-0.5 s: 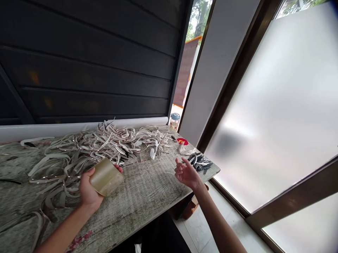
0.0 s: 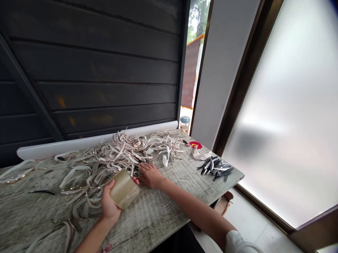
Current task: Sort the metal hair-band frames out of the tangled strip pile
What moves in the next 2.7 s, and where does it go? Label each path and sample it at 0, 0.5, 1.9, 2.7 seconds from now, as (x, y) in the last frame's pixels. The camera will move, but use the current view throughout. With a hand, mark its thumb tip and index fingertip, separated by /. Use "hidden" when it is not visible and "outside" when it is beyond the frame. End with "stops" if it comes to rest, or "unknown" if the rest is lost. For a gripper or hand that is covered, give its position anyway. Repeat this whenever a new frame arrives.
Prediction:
small bunch of curved metal strips: (139, 169) (142, 170) (150, 202) (166, 214)
right hand: (137, 178)/(137, 168) (144, 188)/(143, 178) (153, 206)/(147, 206) (184, 220)/(173, 223)

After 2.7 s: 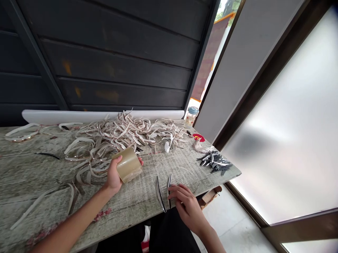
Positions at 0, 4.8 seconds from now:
roll of clear packing tape: (128, 164) (143, 188)
small bunch of curved metal strips: (164, 193) (155, 209)
left hand: (123, 155)/(133, 152) (146, 192)/(152, 190)
right hand: (178, 201)/(168, 202) (149, 209)/(143, 239)

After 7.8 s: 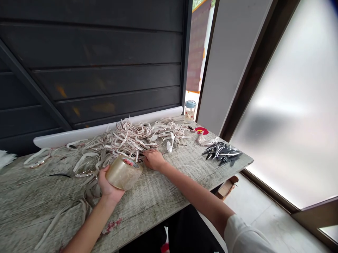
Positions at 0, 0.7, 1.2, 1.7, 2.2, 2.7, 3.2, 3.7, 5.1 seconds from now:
small bunch of curved metal strips: (143, 154) (148, 155) (157, 205) (156, 204) (158, 203) (153, 206) (150, 204) (152, 203) (156, 217)
left hand: (110, 164)/(123, 159) (112, 164)/(124, 159) (114, 163)/(125, 158) (117, 164)/(128, 158) (117, 164)/(129, 159) (119, 164)/(130, 159) stops
right hand: (144, 158)/(142, 156) (147, 158)/(147, 159) (159, 218)/(154, 199) (167, 226)/(160, 218) (173, 214)/(163, 208) (162, 226)/(157, 219) (155, 229)/(149, 223) (153, 230)/(151, 224) (150, 219)/(151, 220)

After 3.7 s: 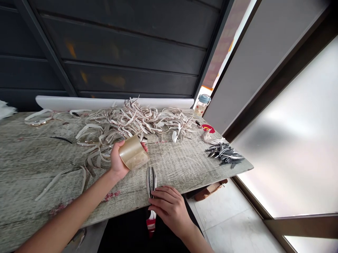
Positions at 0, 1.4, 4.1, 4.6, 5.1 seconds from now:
roll of clear packing tape: (134, 153) hidden (133, 162) (139, 157) (134, 155)
small bunch of curved metal strips: (152, 183) (151, 197) (153, 182) (151, 186) (153, 193)
right hand: (149, 208)/(148, 202) (147, 198)/(146, 198) (148, 195)/(147, 202) (148, 198)/(143, 219) (150, 203)/(147, 222)

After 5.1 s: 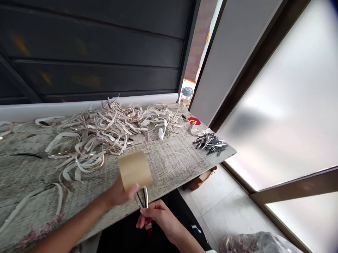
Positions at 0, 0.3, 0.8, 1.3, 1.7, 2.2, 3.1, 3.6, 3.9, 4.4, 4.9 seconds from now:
roll of clear packing tape: (116, 160) (113, 159) (118, 163) (123, 166) (124, 166) (124, 164) (124, 162) (123, 163) (124, 163) (126, 162) (127, 162)
small bunch of curved metal strips: (142, 197) (159, 187) (203, 141) hidden hidden hidden hidden hidden hidden hidden hidden
curved black and silver metal strip: hidden hidden hidden hidden hidden (146, 179) (139, 190) stops
curved black and silver metal strip: hidden hidden hidden hidden hidden (151, 175) (148, 184) (169, 169) (161, 173) (146, 182) (146, 185)
right hand: (140, 208)/(138, 228) (161, 203)/(159, 218) (204, 140)/(202, 148) (141, 158)/(137, 155) (132, 144)/(129, 136) (158, 196)/(151, 183) (151, 196)/(146, 214) (183, 171)/(188, 183) (164, 156)/(171, 163) (140, 167)/(138, 160) (158, 188)/(154, 205)

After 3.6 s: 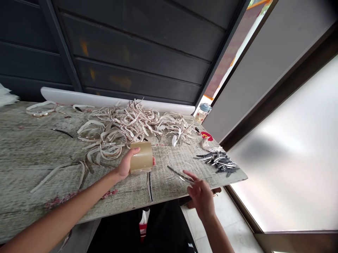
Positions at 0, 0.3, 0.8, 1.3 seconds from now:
curved black and silver metal strip: (180, 175) (170, 177) (154, 182) (155, 184)
right hand: (193, 180)/(197, 193) (177, 161)/(181, 169) (152, 166)/(150, 159) (168, 189)/(159, 205)

